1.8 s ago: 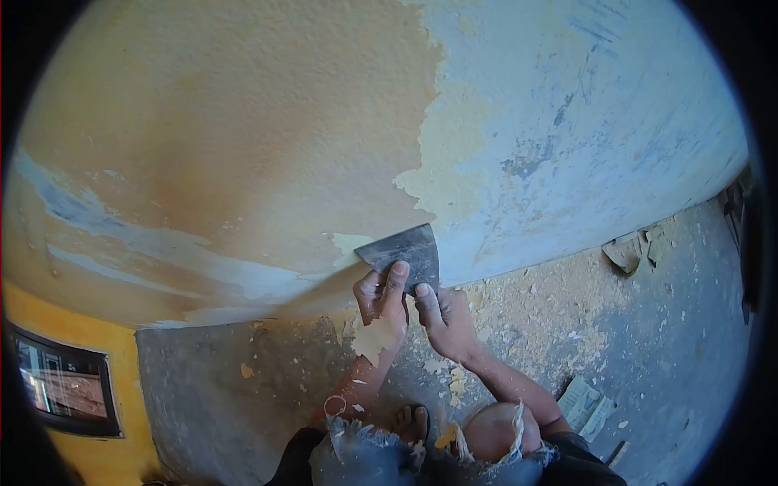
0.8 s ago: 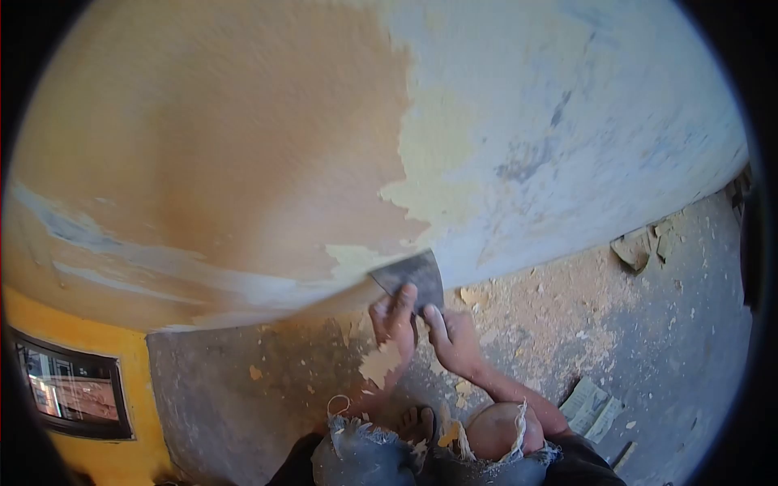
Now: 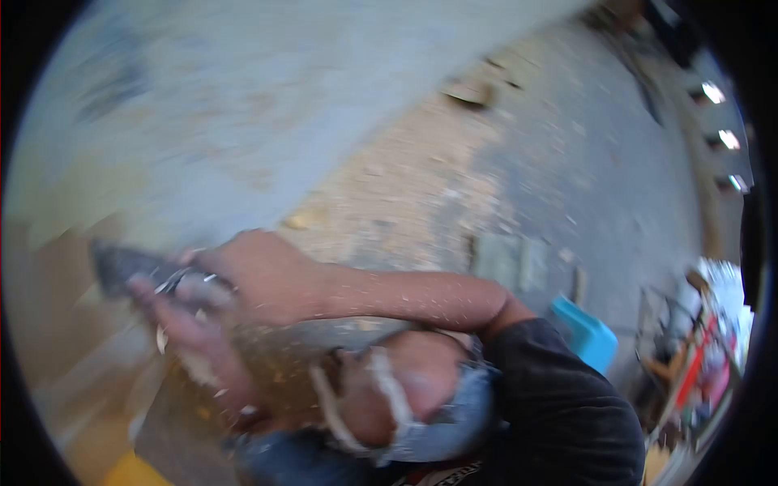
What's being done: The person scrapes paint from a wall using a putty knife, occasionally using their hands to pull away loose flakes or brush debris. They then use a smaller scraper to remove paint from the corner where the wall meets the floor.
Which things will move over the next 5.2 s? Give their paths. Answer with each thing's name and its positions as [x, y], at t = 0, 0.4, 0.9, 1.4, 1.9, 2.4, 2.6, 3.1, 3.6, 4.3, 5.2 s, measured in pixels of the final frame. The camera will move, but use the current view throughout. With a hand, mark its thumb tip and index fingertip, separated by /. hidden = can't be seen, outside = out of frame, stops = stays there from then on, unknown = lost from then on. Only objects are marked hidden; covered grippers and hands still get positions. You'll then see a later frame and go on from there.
metal putty knife: [140, 273] [284, 269] [356, 254] [388, 282] hidden hidden hidden [130, 315] [171, 270] [170, 268] [144, 285]
light blue plastic stool: [583, 334] [583, 334] [548, 397] [409, 397] stops
left hand: [140, 282]/[171, 256] [267, 267]/[279, 255] [355, 239]/[332, 256] [400, 299]/[335, 295] unknown
right hand: [200, 300]/[198, 266] [600, 302]/[611, 300] [544, 394]/[540, 400] [510, 372]/[511, 374] outside unknown

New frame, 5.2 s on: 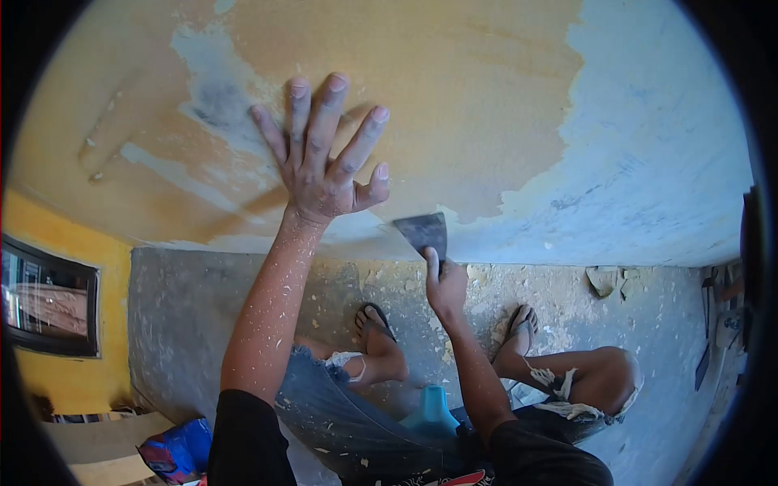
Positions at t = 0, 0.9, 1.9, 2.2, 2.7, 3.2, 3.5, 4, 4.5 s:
metal putty knife: [427, 237] [444, 260] [445, 251] [450, 242] [456, 248] [470, 233] [478, 222] [509, 189] [512, 221]
left hand: [386, 162]/[378, 107] [435, 245]/[427, 240] [443, 248]/[445, 246] [448, 242]/[450, 239] [455, 239]/[456, 237] [470, 234]/[472, 232] [475, 224]/[476, 222] [506, 178]/[506, 180] [507, 222]/[511, 220]
right hand: [428, 242]/[432, 262] [444, 267]/[443, 267] [445, 264]/[443, 267] [450, 256]/[448, 256] [459, 256]/[458, 256] [471, 248]/[470, 248] [481, 243]/[477, 238] [516, 220]/[503, 215] [523, 246]/[515, 242]

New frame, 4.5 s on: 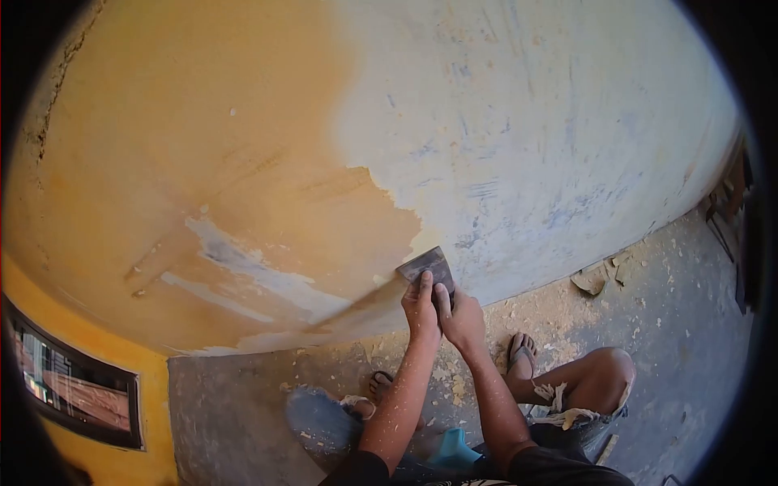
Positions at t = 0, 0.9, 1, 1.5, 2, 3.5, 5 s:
metal putty knife: [430, 272] [420, 248] [399, 235] [411, 249] [394, 237] [458, 267] [470, 253]
left hand: [425, 275]/[432, 271] [410, 249]/[420, 247] [389, 237]/[406, 238] [400, 248]/[410, 247] [381, 237]/[395, 235] [446, 267]/[458, 267] [446, 254]/[470, 242]
right hand: [440, 288]/[444, 287] [427, 265]/[436, 261] [413, 256]/[424, 252] [417, 269]/[429, 267] [404, 264]/[416, 258] [459, 276]/[477, 271] [558, 296]/[542, 250]

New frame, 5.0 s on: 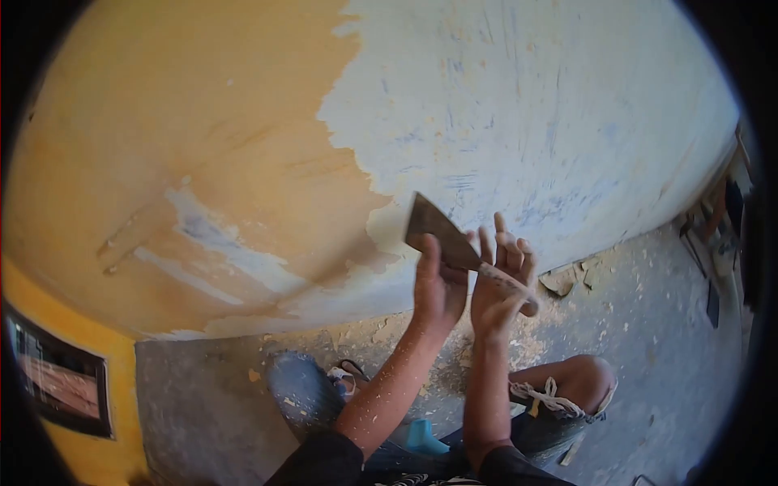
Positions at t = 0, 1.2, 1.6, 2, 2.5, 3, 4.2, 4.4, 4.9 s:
metal putty knife: [446, 241] [449, 233] [449, 249] [426, 245] [416, 240] [423, 243] [435, 276] [446, 293] [427, 280]
right hand: [532, 283]/[518, 241] [518, 268]/[498, 281] [517, 284]/[503, 304] [477, 276]/[472, 290] [477, 259]/[467, 277] [486, 290]/[481, 296] [508, 317]/[486, 303] [477, 316]/[487, 295] [443, 286]/[441, 292]

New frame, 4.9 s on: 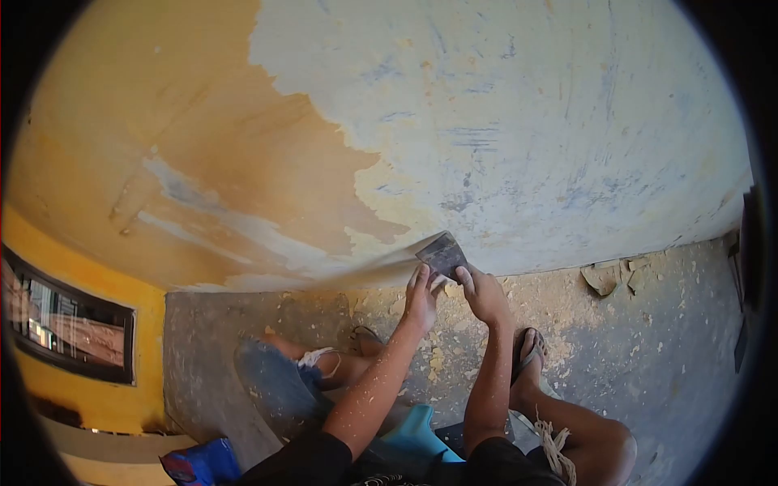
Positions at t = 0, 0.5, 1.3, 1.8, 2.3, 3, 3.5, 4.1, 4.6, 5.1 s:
metal putty knife: [445, 258] [427, 247] [437, 251] [418, 247] [408, 253] [376, 247] [388, 262] [394, 276] [385, 263] [370, 251]
left hand: [432, 267]/[434, 262] [416, 254]/[426, 251] [429, 256]/[437, 253] [409, 250]/[419, 244] [401, 260]/[410, 257] [368, 254]/[377, 254] [376, 263]/[383, 260] [383, 272]/[389, 269] [370, 259]/[376, 257] [358, 251]/[366, 252]
right hand: [460, 269]/[460, 274] [440, 264]/[444, 269] [454, 267]/[457, 275] [431, 257]/[438, 266] [423, 265]/[429, 273] [394, 259]/[401, 271] [397, 274]/[399, 284] [400, 282]/[403, 296] [391, 274]/[389, 286] [382, 262]/[384, 279]

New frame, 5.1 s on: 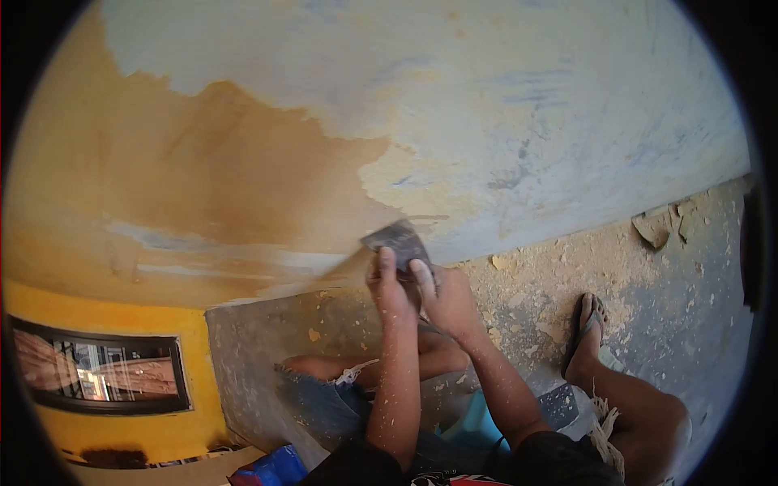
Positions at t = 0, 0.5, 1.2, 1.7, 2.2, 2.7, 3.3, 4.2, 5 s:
metal putty knife: [400, 249] [348, 216] [432, 289] [391, 269] [381, 267] [392, 267] [338, 235] [297, 237] [405, 270]
left hand: [385, 252]/[395, 250] [346, 253]/[346, 237] [388, 303]/[402, 294] [385, 272]/[404, 268] [375, 267]/[389, 266] [401, 268]/[408, 262] [330, 252]/[340, 254] [281, 233]/[301, 228] [396, 275]/[410, 271]
right hand: [416, 264]/[423, 280] [356, 254]/[380, 280] [438, 311]/[447, 307] [398, 284]/[406, 273] [383, 278]/[388, 275] [387, 282]/[391, 273] [352, 268]/[358, 259] [305, 260]/[322, 234] [407, 279]/[416, 278]

